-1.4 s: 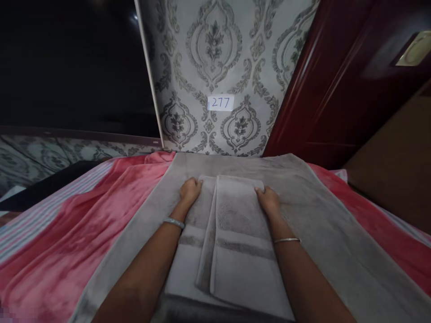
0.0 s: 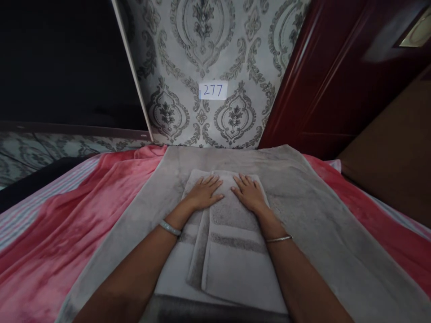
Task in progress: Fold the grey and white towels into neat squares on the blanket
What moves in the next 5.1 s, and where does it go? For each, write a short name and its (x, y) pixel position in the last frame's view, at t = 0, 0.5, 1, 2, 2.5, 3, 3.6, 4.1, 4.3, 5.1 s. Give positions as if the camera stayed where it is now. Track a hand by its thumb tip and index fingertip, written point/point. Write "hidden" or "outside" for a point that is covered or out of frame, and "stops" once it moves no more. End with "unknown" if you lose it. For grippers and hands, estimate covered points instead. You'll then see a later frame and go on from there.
left hand: (223, 196)/(224, 183) (215, 189)/(218, 181) (220, 194)/(222, 182) (229, 317)/(235, 258) (219, 312)/(225, 283) (177, 253)/(174, 245) (178, 247)/(176, 251) (178, 243)/(176, 247) (178, 242)/(175, 246) (181, 227)/(182, 233)
right hand: (233, 188)/(234, 178) (241, 184)/(240, 177) (233, 190)/(230, 180) (233, 189)/(230, 180) (227, 250)/(220, 227) (229, 257)/(221, 235) (195, 250)/(187, 229) (194, 250)/(187, 230) (195, 249)/(188, 230) (195, 250)/(190, 225)

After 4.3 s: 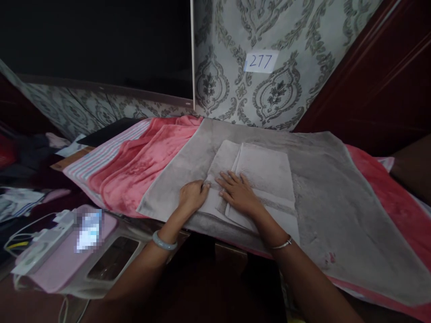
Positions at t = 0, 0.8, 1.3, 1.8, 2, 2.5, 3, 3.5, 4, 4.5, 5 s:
left hand: (207, 184)/(203, 189) (210, 177)/(209, 182) (208, 176)/(208, 181) (208, 176)/(205, 181) (208, 176)/(205, 180) (210, 174)/(208, 181) (209, 175)/(204, 182) (209, 173)/(203, 181) (210, 175)/(207, 182) (209, 173)/(205, 181) (209, 170)/(209, 177)
right hand: (220, 192)/(215, 180) (220, 192)/(217, 177) (220, 192)/(217, 177) (220, 192)/(217, 178) (220, 192)/(217, 178) (220, 192)/(217, 177) (220, 192)/(217, 178) (220, 192)/(217, 178) (220, 192)/(216, 177) (218, 191)/(216, 176) (297, 193)/(286, 188)

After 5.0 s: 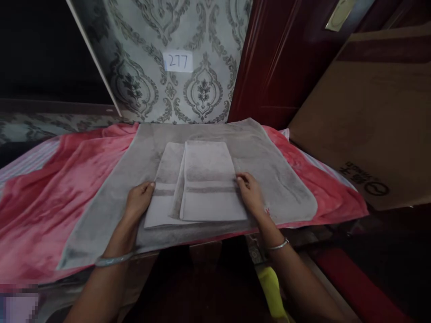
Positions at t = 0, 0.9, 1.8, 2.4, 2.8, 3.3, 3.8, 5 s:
left hand: (155, 183)/(158, 190) (201, 194)/(199, 178) stops
right hand: (236, 177)/(230, 175) (235, 182)/(235, 189) (239, 177)/(242, 186) (237, 178)/(240, 185) (240, 176)/(240, 185) (237, 180)/(240, 187) (235, 177)/(239, 185) (238, 182)/(245, 189)

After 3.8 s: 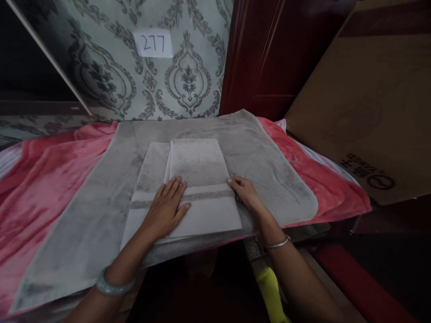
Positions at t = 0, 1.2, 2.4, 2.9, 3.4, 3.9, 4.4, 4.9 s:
right hand: (227, 180)/(232, 189) (230, 187)/(238, 194) (230, 182)/(236, 193) (228, 186)/(235, 195) (230, 185)/(236, 195) (230, 188)/(237, 197) (224, 182)/(231, 189) (227, 184)/(234, 192)

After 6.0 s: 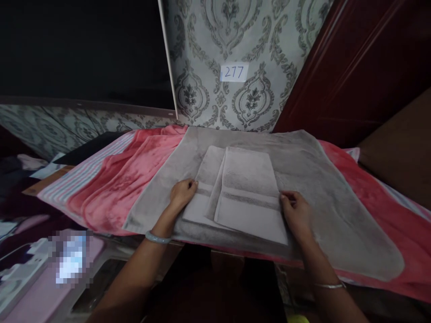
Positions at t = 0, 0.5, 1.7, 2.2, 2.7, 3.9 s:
left hand: (196, 182)/(196, 188) (199, 181)/(195, 189) (200, 183)/(192, 191) (193, 177)/(192, 180) (230, 207)/(235, 190) (230, 228)/(240, 207)
right hand: (281, 193)/(279, 194) (211, 199)/(209, 185) (211, 200)/(209, 187) (216, 195)/(214, 178) (238, 190)/(237, 177) (279, 211)/(278, 197)

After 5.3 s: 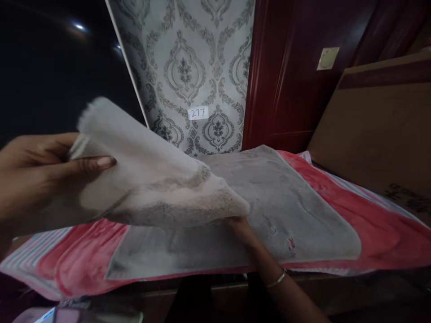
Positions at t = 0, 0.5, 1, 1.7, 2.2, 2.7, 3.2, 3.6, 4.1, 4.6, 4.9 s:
folded grey and white striped towel: (152, 179) (178, 206) (199, 206) (217, 200) (215, 200) (215, 199) (212, 204) stops
right hand: (219, 218)/(222, 209) (248, 194)/(243, 192) (250, 213)/(249, 207) (247, 220)/(249, 222) (236, 216)/(236, 213) (227, 215)/(227, 213) (214, 229)/(219, 232) (219, 228)/(216, 232) (261, 236)/(258, 235) (228, 224)/(225, 210) (224, 219)/(222, 204)

